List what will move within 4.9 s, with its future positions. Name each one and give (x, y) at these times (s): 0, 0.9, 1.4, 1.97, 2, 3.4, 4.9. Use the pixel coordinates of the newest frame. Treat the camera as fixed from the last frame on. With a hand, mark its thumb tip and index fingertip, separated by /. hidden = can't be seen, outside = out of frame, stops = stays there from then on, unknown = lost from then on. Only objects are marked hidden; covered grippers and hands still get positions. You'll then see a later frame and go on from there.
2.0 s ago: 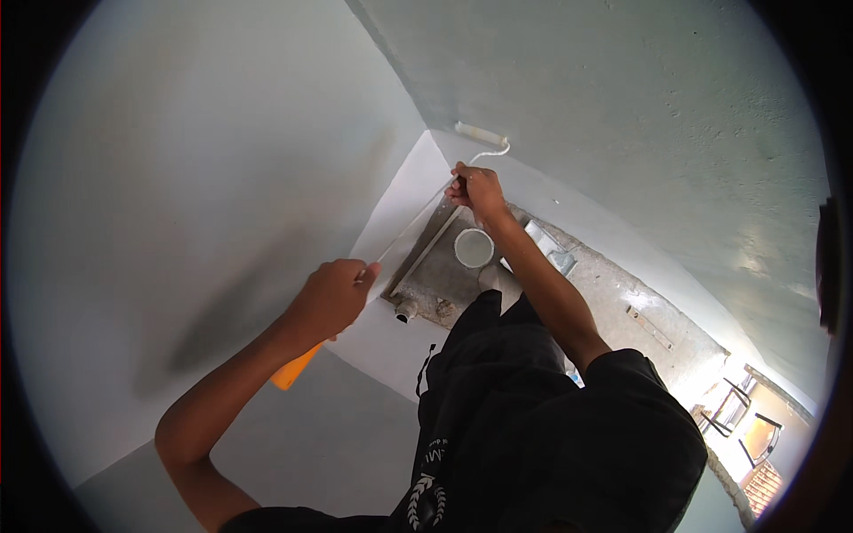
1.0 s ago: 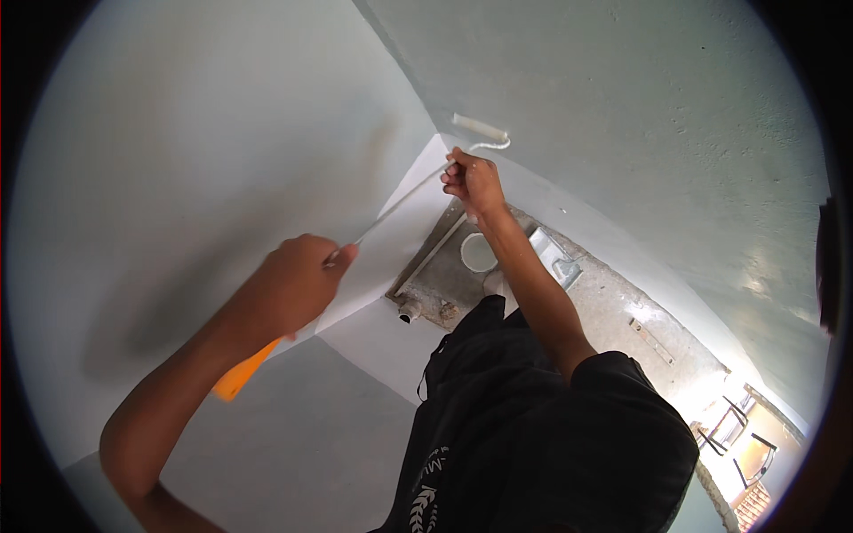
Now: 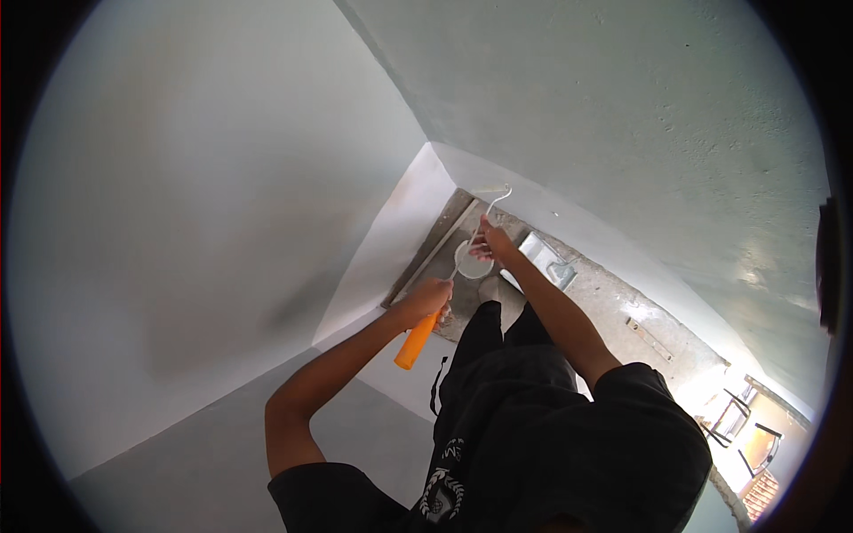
paint roller with orange handle: (453, 274) (519, 292) (504, 275) (502, 270) (501, 270) (517, 274) (533, 280)
left hand: (450, 283)/(445, 302) (534, 309)/(542, 316) (487, 334)/(489, 336) (490, 334)/(493, 336) (489, 334)/(492, 336) (485, 335)/(488, 337) (489, 190)/(511, 192)
right hand: (481, 218)/(470, 235) (544, 328)/(548, 317) (517, 289)/(523, 286) (516, 282)/(526, 281) (515, 281)/(525, 280) (535, 288)/(541, 284) (562, 368)/(543, 371)

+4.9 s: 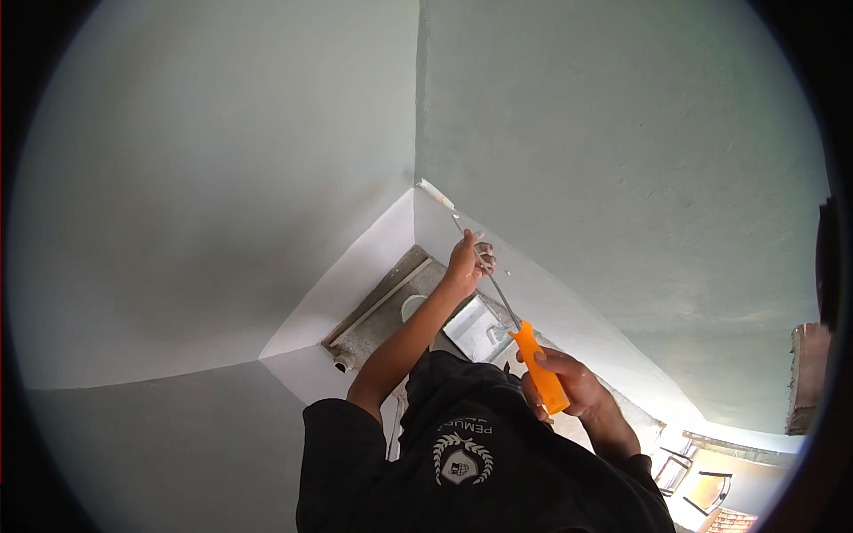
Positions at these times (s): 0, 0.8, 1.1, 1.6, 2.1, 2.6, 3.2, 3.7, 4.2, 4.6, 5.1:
paint roller with orange handle: (504, 300) (515, 169) (486, 147) (522, 132) (491, 158) (457, 197) (493, 153) (510, 102) (512, 99) (522, 88) (543, 55)
left hand: (466, 231)/(484, 236) (478, 194)/(475, 191) (465, 181)/(465, 176) (487, 172)/(489, 164) (469, 174)/(471, 176) (450, 189)/(449, 197) (466, 163)/(466, 170) (470, 136)/(478, 142) (464, 132)/(474, 139) (468, 119)/(482, 126) (477, 99)/(497, 105)
right hand: (540, 354)/(521, 363) (520, 120)/(528, 121) (465, 80)/(479, 98) (523, 55)/(528, 73) (484, 110)/(486, 118) (447, 174)/(452, 178) (494, 104)/(500, 115) (512, 15)/(519, 38) (520, 12)/(532, 40) outside/(543, 15) outside

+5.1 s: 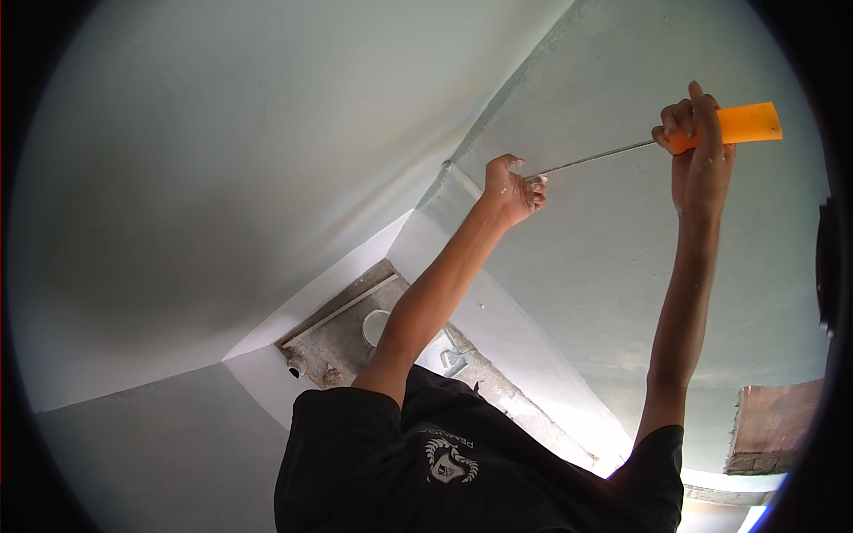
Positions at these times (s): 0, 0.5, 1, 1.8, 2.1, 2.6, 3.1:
paint roller with orange handle: (613, 152) (580, 172) (536, 166) (525, 200) (477, 234) (513, 233) (650, 167)
left hand: (526, 157)/(540, 168) (503, 173)/(511, 182) (487, 179)/(490, 189) (475, 203)/(475, 213) (453, 217)/(452, 226) (471, 214)/(470, 220) (564, 166)/(566, 175)
right hand: (699, 92)/(679, 91) (654, 127)/(644, 146) (577, 103)/(576, 125) (560, 166)/(562, 179) (501, 217)/(504, 229) (559, 219)/(560, 234) (756, 123)/(741, 135)

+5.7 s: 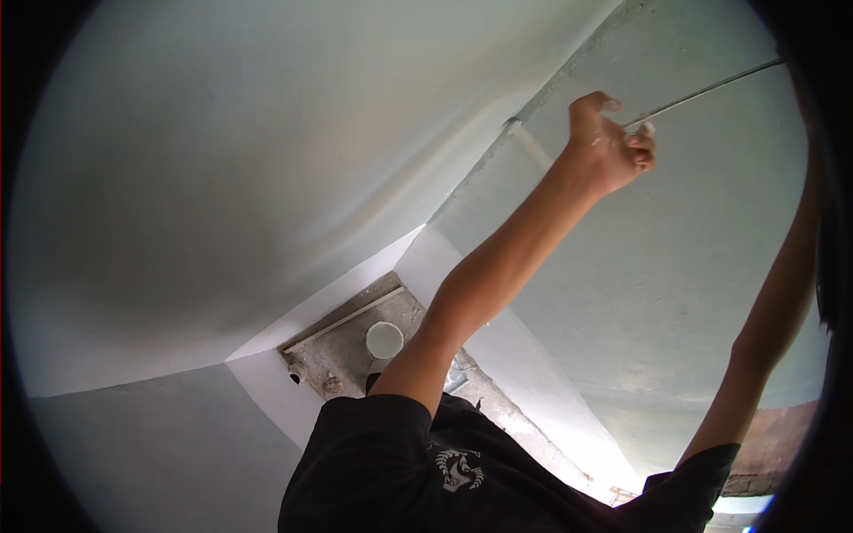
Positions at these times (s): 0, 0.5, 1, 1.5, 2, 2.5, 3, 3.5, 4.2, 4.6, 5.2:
paint roller with orange handle: (713, 88) (708, 79) (682, 114) (504, 238) (676, 177) (630, 118) (504, 236) (745, 188) (563, 262) (816, 254) (625, 244)
left hand: (615, 107)/(642, 122) (620, 97)/(643, 121) (594, 145)/(593, 152) (476, 235)/(474, 242) (575, 190)/(585, 198) (580, 154)/(582, 183) (479, 239)/(478, 253) (655, 148)/(667, 181) (525, 255)/(523, 269) (772, 193)/(760, 226) (591, 242)/(582, 262)

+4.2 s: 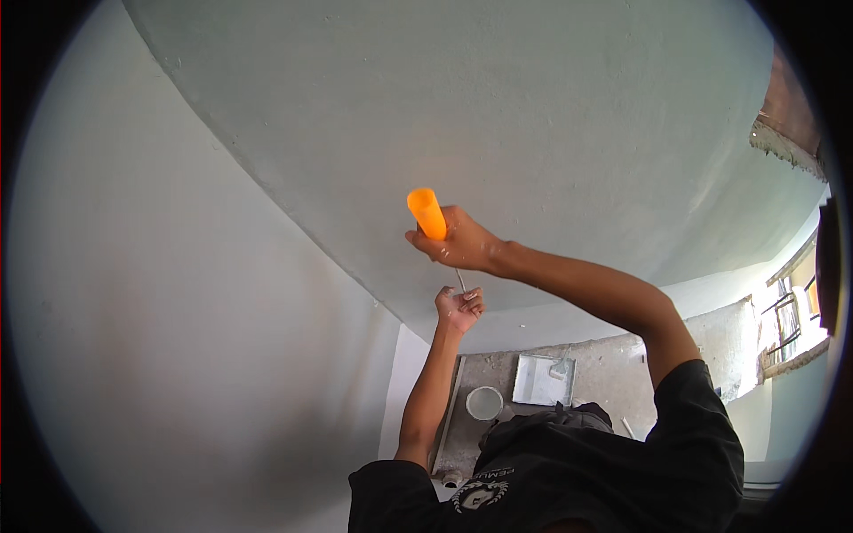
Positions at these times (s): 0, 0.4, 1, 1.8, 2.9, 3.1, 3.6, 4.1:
paint roller with orange handle: (457, 273) (442, 21) (451, 228) (554, 351) hidden hidden hidden hidden
left hand: (453, 284)/(463, 291) (368, 97)/(423, 109) (463, 233)/(474, 251) (516, 292)/(514, 307) outside unknown
right hand: (410, 234)/(430, 241) outside (369, 184)/(385, 185) (650, 391)/(629, 379) (606, 101)/(568, 175) outside outside/(317, 51) outside/(335, 71)

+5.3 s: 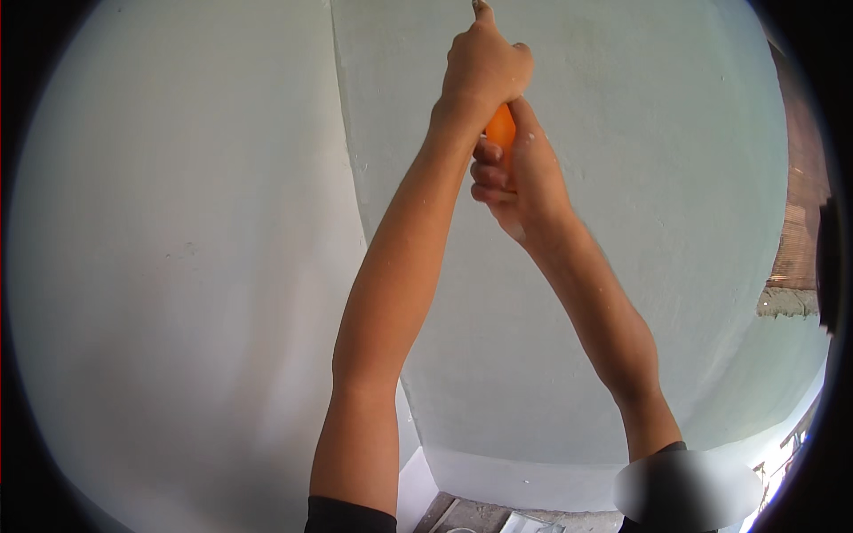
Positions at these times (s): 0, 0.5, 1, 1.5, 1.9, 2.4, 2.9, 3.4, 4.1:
paint roller with orange handle: (498, 123) (523, 141) (538, 134) (556, 149) (524, 190) (489, 132) (474, 152) (445, 128) (428, 51)
left hand: (514, 51)/(468, 11) (540, 70)/(493, 25) (547, 71)/(498, 19) (567, 78)/(518, 27) (538, 275)/(514, 215) (484, 72)/(455, 29) (472, 96)/(443, 56) (450, 78)/(425, 35) (441, 126)/(417, 79)
right hand: (522, 99)/(491, 139) (541, 124)/(514, 157) (557, 122)/(530, 153) (570, 136)/(542, 164) (532, 322)/(510, 347) (505, 118)/(492, 158) (489, 134)/(473, 169) (465, 115)/(444, 155) (450, 167)/(427, 209)

